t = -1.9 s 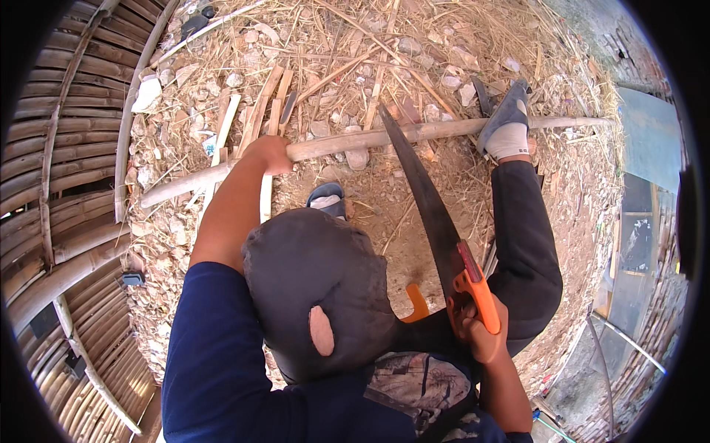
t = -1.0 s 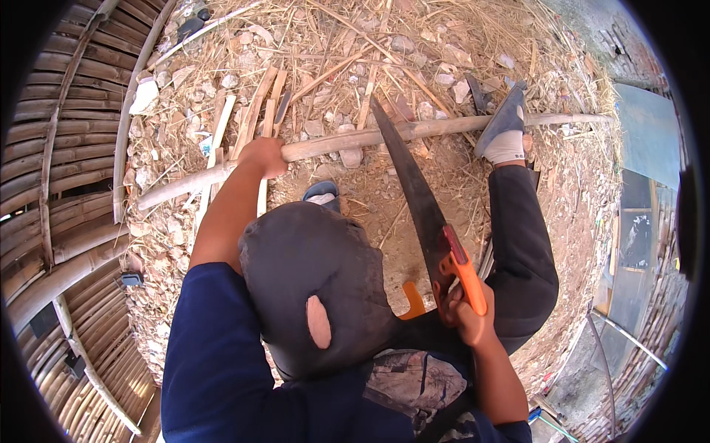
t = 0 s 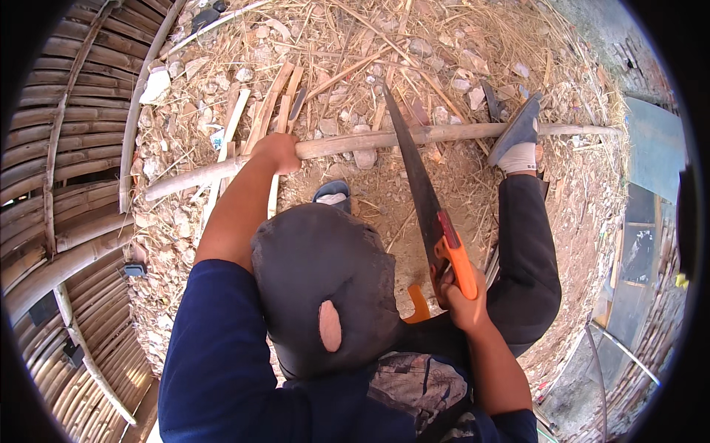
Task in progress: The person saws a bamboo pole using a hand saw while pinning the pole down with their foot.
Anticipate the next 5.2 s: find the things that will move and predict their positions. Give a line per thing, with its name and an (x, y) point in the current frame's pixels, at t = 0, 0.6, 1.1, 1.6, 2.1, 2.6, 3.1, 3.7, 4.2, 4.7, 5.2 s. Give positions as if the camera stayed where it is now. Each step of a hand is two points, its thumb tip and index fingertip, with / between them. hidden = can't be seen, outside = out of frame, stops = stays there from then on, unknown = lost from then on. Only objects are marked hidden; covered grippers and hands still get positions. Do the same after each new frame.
hand saw with orange handle: (426, 204) (438, 221) (443, 216) (441, 224) (427, 223) (428, 218) (439, 239) (422, 210) (428, 236) (433, 223) (426, 217)
right hand: (446, 287)/(448, 283) (462, 307)/(464, 303) (469, 311)/(471, 305) (463, 314)/(464, 308) (441, 313)/(444, 307) (449, 301)/(450, 298) (458, 331)/(460, 328) (447, 291)/(446, 288) (446, 324)/(447, 320) (454, 304)/(456, 303) (437, 303)/(440, 302)

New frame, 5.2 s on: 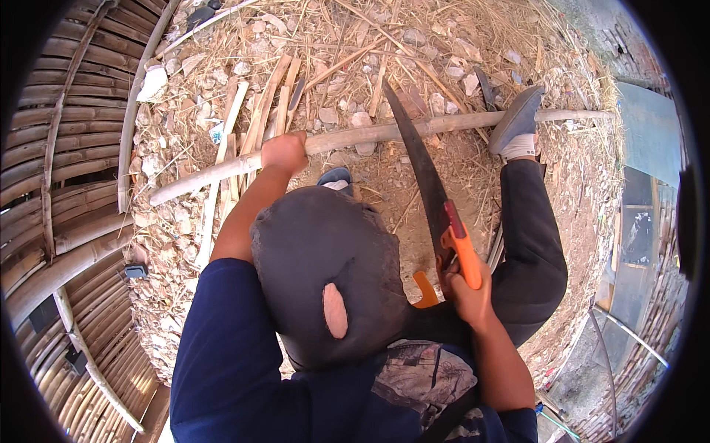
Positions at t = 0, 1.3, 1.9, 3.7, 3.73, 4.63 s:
hand saw with orange handle: (434, 195) (469, 218) (441, 214) (479, 194) (474, 192) (423, 159)
left hand: (299, 155)/(299, 146) (286, 143)/(287, 133) (290, 147)/(291, 137) (296, 152)/(291, 143) stops
right hand: (449, 282)/(452, 280) (483, 318)/(488, 309) (468, 304)/(471, 300) (549, 324)/(516, 296) (542, 319)/(511, 289) (441, 235)/(446, 228)

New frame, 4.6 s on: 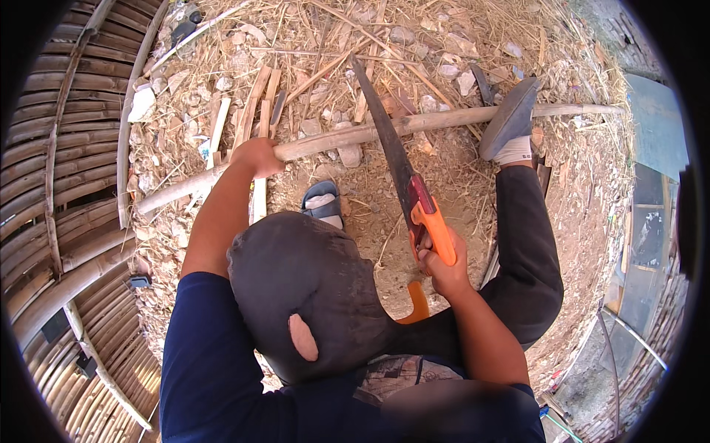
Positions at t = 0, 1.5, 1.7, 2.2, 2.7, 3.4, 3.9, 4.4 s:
hand saw with orange handle: (404, 174) (427, 230) (424, 231) (431, 228) (425, 229) (415, 224) (422, 223) (416, 212)
left hand: (277, 169)/(276, 154) (289, 164)/(290, 155) stops
right hand: (423, 255)/(428, 247) (447, 330)/(453, 320) (445, 327)/(450, 317) (453, 329)/(457, 319) (446, 327)/(451, 318) (435, 318)/(440, 316) (444, 316)/(448, 313) (434, 295)/(437, 294)

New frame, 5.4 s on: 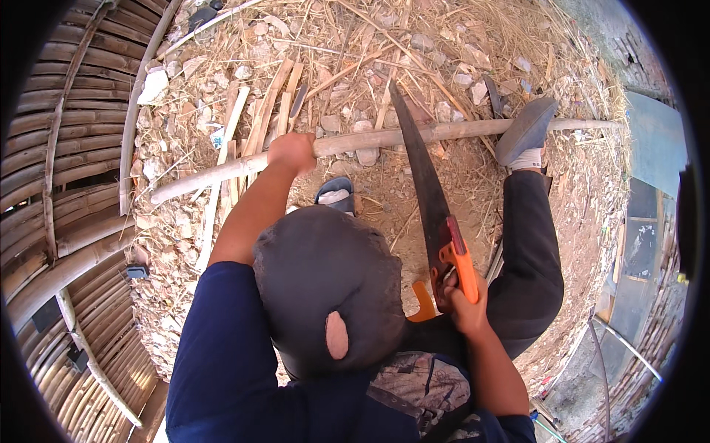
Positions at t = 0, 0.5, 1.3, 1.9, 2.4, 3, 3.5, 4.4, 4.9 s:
hand saw with orange handle: (435, 206) (437, 209) (533, 187) (534, 193) (529, 191) (516, 191) (513, 190) (457, 221) (449, 214)
long bamboo pole: (380, 138) (389, 138) (399, 138) (407, 135) (414, 142) (404, 138) (408, 139) (395, 137) (392, 138)
left hand: (307, 159)/(308, 148) (309, 158)/(309, 140) (297, 158)/(300, 136) (293, 163)/(292, 142) (301, 175)/(306, 151) (312, 172)/(308, 148) (313, 166)/(309, 156) stops
right hand: (448, 281)/(451, 281) (452, 289)/(454, 286) (537, 304)/(541, 291) (533, 286)/(533, 275) (531, 287)/(530, 277) (523, 283)/(525, 272) (519, 290)/(523, 282) (475, 314)/(479, 309) (464, 304)/(465, 299)

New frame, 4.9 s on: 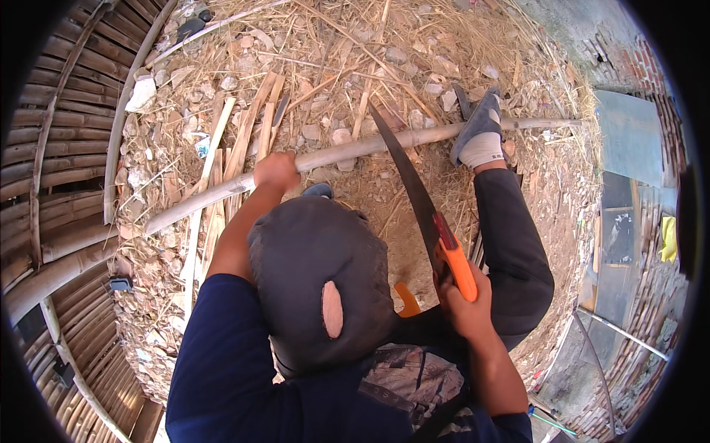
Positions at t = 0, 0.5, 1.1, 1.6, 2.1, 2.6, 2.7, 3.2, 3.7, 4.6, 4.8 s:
hand saw with orange handle: (424, 208) (420, 215) (409, 187) (415, 195) (428, 226) (426, 215) (438, 226) (413, 200) (416, 196) (411, 187) (418, 209)
right hand: (447, 289)/(447, 286) (444, 292)/(436, 274) (430, 266)/(429, 263) (436, 274)/(437, 270) (449, 306)/(452, 293) (449, 289)/(447, 280) (462, 294)/(458, 285) (435, 278)/(430, 263) (440, 271)/(436, 261) (429, 265)/(425, 254) (437, 271)/(431, 256)

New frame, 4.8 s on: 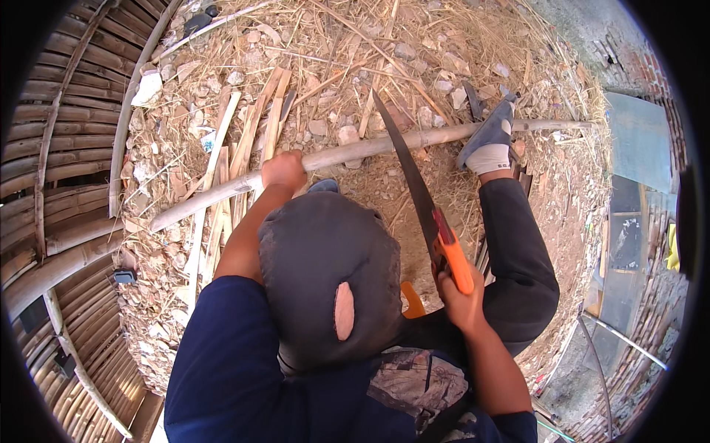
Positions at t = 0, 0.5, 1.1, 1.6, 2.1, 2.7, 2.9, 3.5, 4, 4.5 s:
hand saw with orange handle: (424, 204) (411, 209) (416, 185) (456, 166) (426, 199) (420, 195) (434, 219) (415, 193) (424, 211) (406, 180)
right hand: (442, 267)/(436, 252) (434, 277)/(431, 268) (451, 257)/(454, 255) (478, 262)/(482, 256) (454, 274)/(456, 271) (453, 272)/(449, 265) (460, 287)/(453, 274) (443, 263)/(437, 255) (448, 274)/(443, 263) (434, 255)/(433, 253)

